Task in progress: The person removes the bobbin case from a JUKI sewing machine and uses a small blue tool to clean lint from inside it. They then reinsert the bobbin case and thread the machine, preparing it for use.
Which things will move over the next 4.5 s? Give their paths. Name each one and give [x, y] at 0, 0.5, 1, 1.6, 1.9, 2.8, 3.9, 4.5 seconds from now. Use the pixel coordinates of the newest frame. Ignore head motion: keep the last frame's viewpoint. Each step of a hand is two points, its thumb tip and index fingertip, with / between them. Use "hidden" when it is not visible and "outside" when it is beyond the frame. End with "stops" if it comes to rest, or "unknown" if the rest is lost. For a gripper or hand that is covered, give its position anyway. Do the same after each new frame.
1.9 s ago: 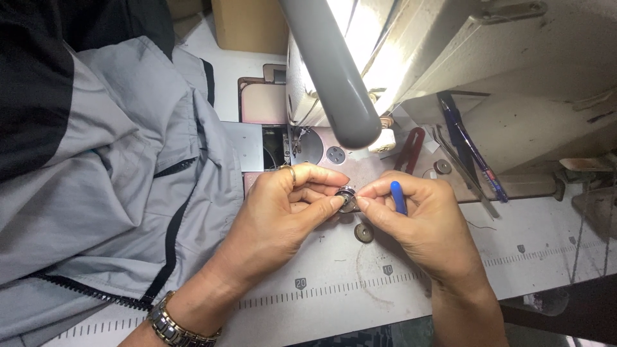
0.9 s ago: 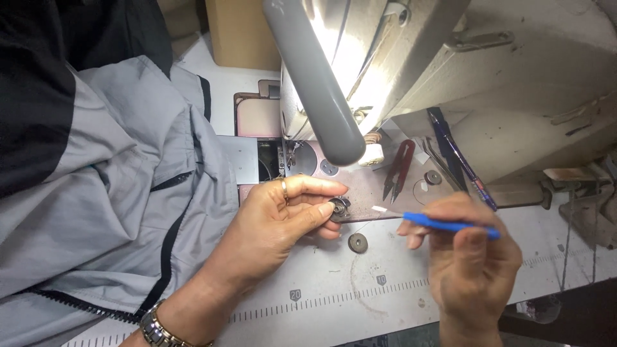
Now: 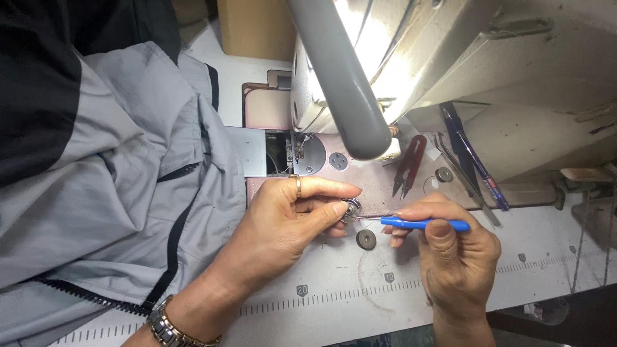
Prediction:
left hand: [346, 208]/[359, 193] [349, 207]/[361, 194] [346, 206]/[359, 190] [345, 207]/[358, 191] [346, 207]/[359, 192] [363, 226]/[370, 195] [358, 224]/[364, 197] [358, 225]/[364, 196]
right hand: [436, 220]/[403, 220] [424, 223]/[405, 213] [420, 232]/[408, 216] [427, 232]/[411, 221] [433, 231]/[415, 223] [418, 229]/[406, 215] [431, 224]/[414, 223] [422, 222]/[408, 220]

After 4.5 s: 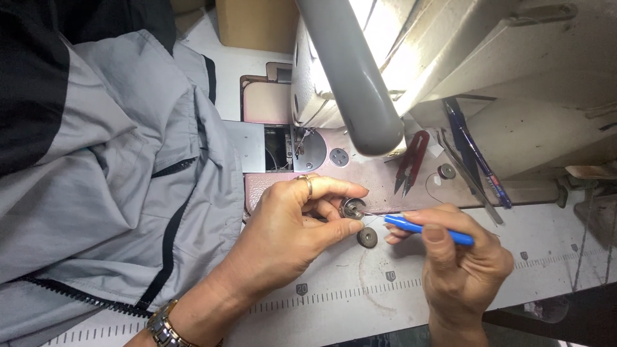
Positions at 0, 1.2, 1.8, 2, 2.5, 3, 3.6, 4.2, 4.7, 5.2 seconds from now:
metal bobbin case: [353, 209] [353, 207] [354, 209] [354, 209] [355, 210] [357, 210] [351, 205] [343, 195] [342, 198] [339, 193]
small blue-handled tool: [421, 229] [468, 258] [412, 248] [422, 246] [426, 243] [448, 225] [508, 180] [512, 173] stops
round bobbin with pale thread: [367, 237] [367, 237] [367, 237] [367, 237] [367, 237] [367, 237] [367, 237] [367, 237] [367, 237] [378, 203]
left hand: [360, 223]/[366, 194] [363, 224]/[362, 193] [364, 226]/[363, 198] [362, 227]/[362, 198] [365, 228]/[364, 199] [367, 225]/[367, 194] [358, 223]/[364, 192] [342, 197]/[350, 180] [338, 190]/[349, 182] [336, 189]/[345, 175]
right hand: [426, 220]/[411, 219] [483, 265]/[439, 235] [403, 252]/[390, 231] [423, 244]/[400, 232] [418, 240]/[401, 230] [437, 220]/[418, 216] [473, 181]/[454, 168] [488, 192]/[480, 175] [388, 251]/[367, 225] [380, 222]/[381, 202]

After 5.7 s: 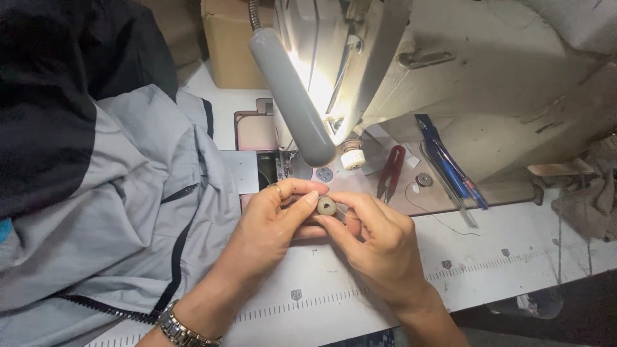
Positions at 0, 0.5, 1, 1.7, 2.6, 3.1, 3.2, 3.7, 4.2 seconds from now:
metal bobbin case: [321, 203] [320, 201] [320, 199] [318, 198] [333, 228] [342, 226] [344, 228] [346, 228] [338, 233]
round bobbin with pale thread: [327, 206] [319, 203] [317, 201] [314, 199] [333, 230] hidden hidden hidden hidden
left hand: [315, 193]/[328, 192] [320, 200]/[323, 186] [319, 200]/[324, 186] [316, 198]/[326, 185] [336, 222]/[341, 209] [343, 232]/[349, 214] [345, 236]/[348, 218] [348, 251]/[349, 211] [354, 254]/[364, 222]
right hand: [325, 219]/[330, 199] [327, 219]/[336, 196] [342, 214]/[341, 214] [341, 221]/[340, 226] [356, 209]/[354, 217] [364, 210]/[365, 221] [363, 213]/[364, 222] [371, 208]/[371, 220] [365, 211]/[367, 223]

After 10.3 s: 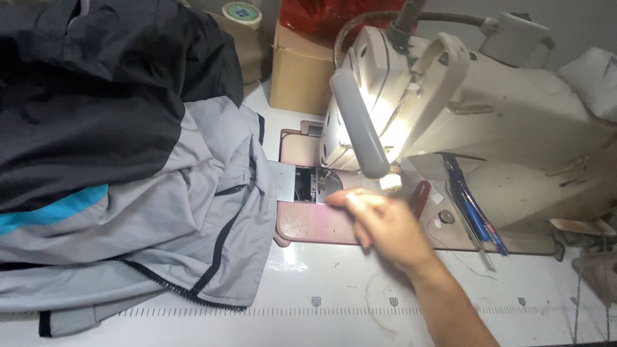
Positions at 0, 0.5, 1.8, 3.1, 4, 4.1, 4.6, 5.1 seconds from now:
thin sewing thread: hidden hidden [333, 234] [323, 190] [323, 185] [323, 183] stops
left hand: outside [305, 228]/[350, 201] [327, 234]/[320, 240] [288, 181]/[287, 198] [312, 180]/[304, 193] [311, 179]/[302, 192] [310, 172]/[304, 188] [308, 175]/[302, 189]
right hand: [349, 195]/[329, 202] [360, 223]/[349, 235] [332, 261]/[328, 260] [353, 204]/[351, 208] [332, 192]/[335, 190] [333, 189]/[337, 191] [340, 176]/[349, 195] [340, 178]/[351, 196]

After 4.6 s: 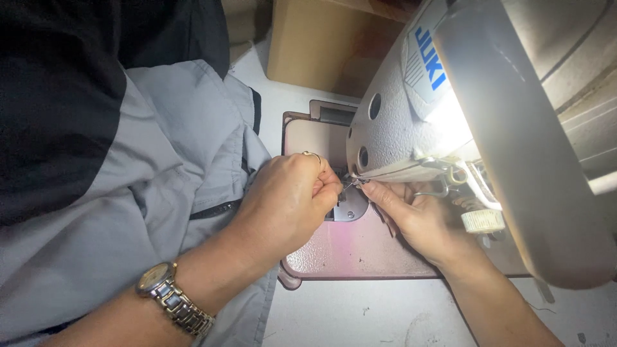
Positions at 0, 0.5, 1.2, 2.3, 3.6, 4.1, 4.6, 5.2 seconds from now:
left hand: [331, 179]/[322, 203] [327, 182]/[319, 203] [328, 181]/[320, 203] [327, 179]/[316, 201] [327, 182]/[323, 198] [326, 181]/[324, 199] [327, 181]/[323, 199] [321, 187]/[331, 180]
right hand: [368, 182]/[379, 207] [369, 184]/[382, 208] [364, 183]/[375, 209] [357, 193]/[364, 197] [357, 192]/[362, 195] [360, 194]/[364, 196] [355, 193]/[360, 196] [391, 180]/[376, 183]

